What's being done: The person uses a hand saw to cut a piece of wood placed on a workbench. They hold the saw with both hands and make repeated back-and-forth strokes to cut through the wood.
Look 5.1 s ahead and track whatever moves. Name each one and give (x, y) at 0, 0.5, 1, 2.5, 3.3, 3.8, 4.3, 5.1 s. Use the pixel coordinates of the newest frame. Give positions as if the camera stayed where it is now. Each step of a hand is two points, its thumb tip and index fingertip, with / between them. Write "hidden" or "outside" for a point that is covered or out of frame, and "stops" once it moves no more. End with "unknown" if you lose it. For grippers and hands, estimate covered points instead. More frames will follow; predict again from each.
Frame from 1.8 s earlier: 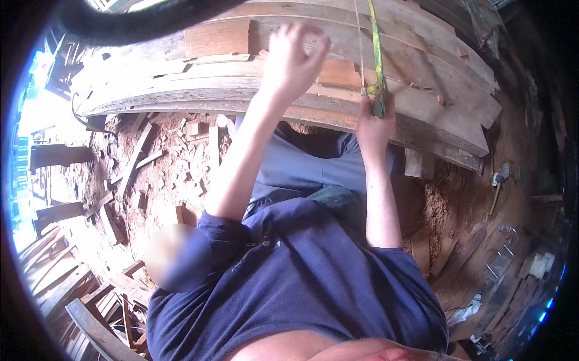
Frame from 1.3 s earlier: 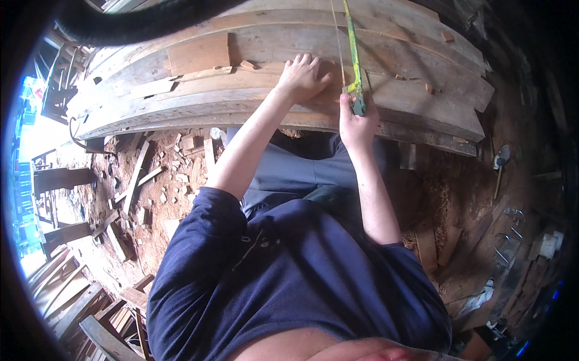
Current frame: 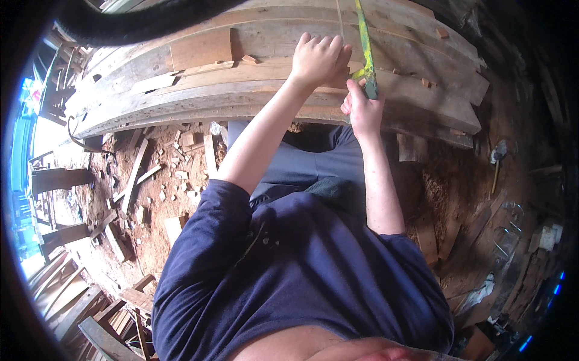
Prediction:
yellow-green hacksaw: (366, 50) (365, 54) (364, 55) (356, 62) (354, 69) (352, 57) (356, 74) (352, 60)
small rectangular wood piece: (337, 76) (336, 77) (334, 78) (330, 80) (326, 78) (327, 81) stops
left hand: (345, 51)/(332, 51) (346, 46)/(332, 55) (344, 45)/(330, 56) (337, 45)/(326, 58) (335, 37)/(324, 52) (334, 46)/(324, 60) stops
right hand: (349, 81)/(355, 89) (344, 87)/(351, 94) (343, 86)/(351, 93) (339, 98)/(346, 109) (333, 111)/(341, 122) (334, 91)/(340, 101) (341, 118)/(347, 127) (336, 97)/(342, 106)

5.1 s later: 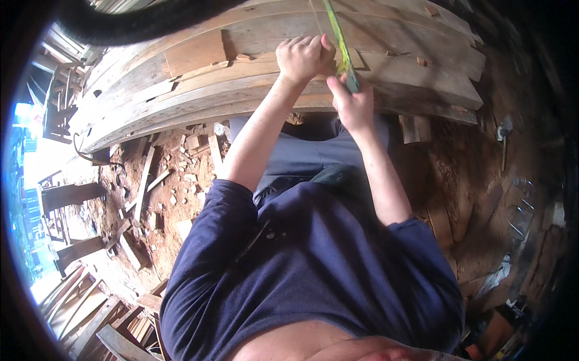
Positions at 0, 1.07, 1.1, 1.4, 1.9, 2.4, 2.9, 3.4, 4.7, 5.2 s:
yellow-green hacksaw: (342, 45) (347, 80) (350, 80) (335, 44) (348, 76) (343, 62) (334, 38) (349, 67) (347, 76) (341, 54)
left hand: (323, 36)/(316, 51) (316, 27)/(309, 42) (315, 28)/(309, 43) (321, 40)/(313, 55) (314, 24)/(306, 43) (317, 23)/(310, 40) (319, 33)/(312, 52) (322, 31)/(316, 48) (316, 23)/(308, 41) (316, 26)/(311, 42)
right hand: (330, 83)/(338, 92) (334, 126)/(342, 136) (338, 135)/(345, 145) (327, 81)/(335, 91) (341, 133)/(348, 144) (329, 119)/(340, 129) (326, 75)/(335, 85) (342, 120)/(351, 132) (341, 133)/(348, 145) (328, 102)/(337, 113)

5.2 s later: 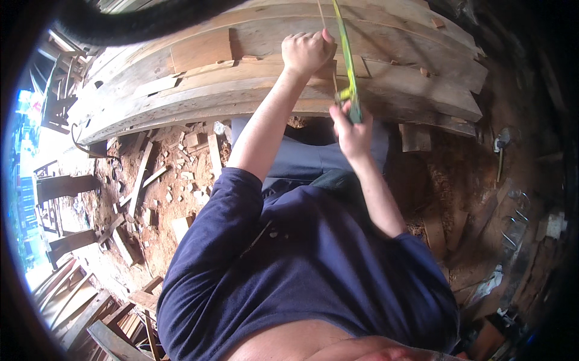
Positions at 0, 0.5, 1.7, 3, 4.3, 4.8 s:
yellow-green hacksaw: (348, 61) (344, 66) (348, 52) (342, 45) (353, 52) (360, 95)
left hand: (325, 32)/(319, 47) (320, 30)/(313, 46) (327, 33)/(320, 47) (324, 37)/(317, 52) (339, 40)/(328, 55) (333, 34)/(324, 50)
right hand: (333, 108)/(341, 119) (339, 117)/(346, 129) (332, 93)/(339, 102) (329, 75)/(335, 87) (338, 86)/(345, 98) (349, 152)/(355, 164)

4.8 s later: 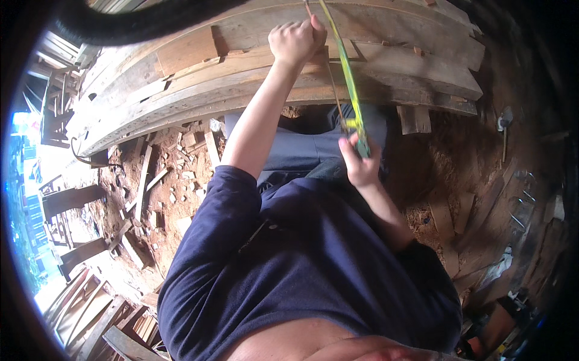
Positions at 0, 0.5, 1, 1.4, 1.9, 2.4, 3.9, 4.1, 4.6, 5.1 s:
yellow-green hacksaw: (349, 79) (343, 69) (334, 34) (352, 73) (346, 74) (333, 35) (344, 70) (344, 59) (351, 69) (346, 69)
right hand: (343, 139)/(350, 151) (333, 129)/(342, 137) (323, 70)/(330, 80) (348, 129)/(355, 141) (336, 138)/(345, 145) (322, 70)/(330, 80) (336, 131)/(343, 140) (335, 107)/(343, 114) (341, 119)/(348, 128) (338, 128)/(345, 138)

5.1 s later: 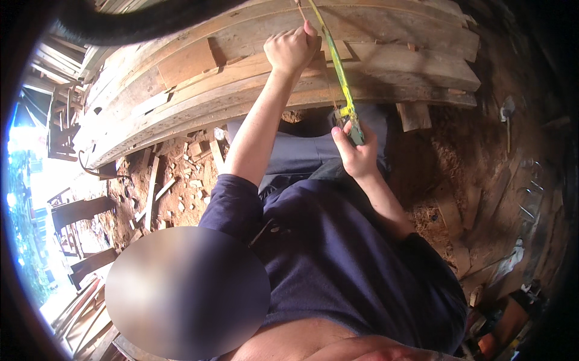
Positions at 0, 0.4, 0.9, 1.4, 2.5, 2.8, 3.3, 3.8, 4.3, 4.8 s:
yellow-green hacksaw: (339, 70) (333, 71) (338, 66) (329, 65) (332, 63) (335, 65) (335, 60) (333, 57) (335, 66) (333, 65)
small rectangular wood piece: (314, 61) (306, 58) (313, 62) (308, 60) (304, 54) (293, 55) (293, 55) (293, 55) (305, 57) (303, 57)
left hand: (306, 25)/(302, 43) (299, 18)/(293, 39) (311, 20)/(304, 39) (301, 21)/(298, 40) (296, 20)/(289, 30) (112, 90)/(106, 76) (90, 222)/(79, 207) (112, 115)/(125, 91) (307, 28)/(296, 44) (302, 25)/(294, 43)
right hand: (336, 129)/(343, 138) (333, 130)/(341, 138) (329, 117)/(338, 124) (323, 117)/(332, 127) (331, 112)/(339, 124) (330, 115)/(340, 127) (333, 114)/(340, 124) (333, 113)/(341, 124) (330, 115)/(340, 129) (328, 109)/(337, 121)

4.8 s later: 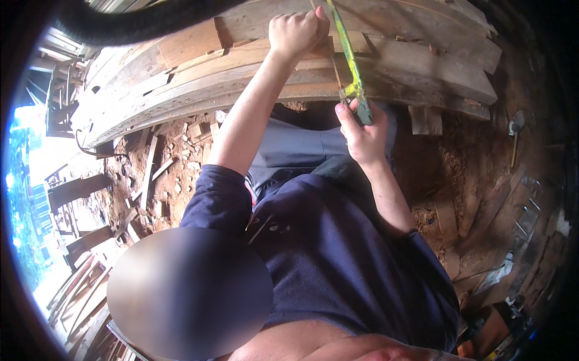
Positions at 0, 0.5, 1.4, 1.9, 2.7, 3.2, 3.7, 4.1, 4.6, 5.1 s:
yellow-green hacksaw: (350, 60) (354, 70) (358, 73) (358, 73) (353, 59) (353, 66) (349, 45) (362, 74) (349, 54) (351, 54)
small rectangular wood piece: (318, 47) (318, 47) (319, 48) (318, 51) (321, 60) (317, 49) stops
left hand: (319, 12)/(309, 29) (320, 8)/(307, 25) (326, 10)/(313, 28) (326, 10)/(315, 25) (331, 20)/(318, 38) (325, 7)/(310, 28) (330, 15)/(316, 33) (327, 10)/(313, 29) (323, 9)/(311, 28) (330, 14)/(317, 31)
right hand: (340, 107)/(348, 121) (345, 128)/(352, 139) (352, 129)/(358, 141) (350, 130)/(357, 142) (347, 108)/(351, 121) (345, 133)/(351, 146) (339, 88)/(345, 102) (357, 140)/(362, 153) (339, 104)/(348, 113) (341, 105)/(349, 118)

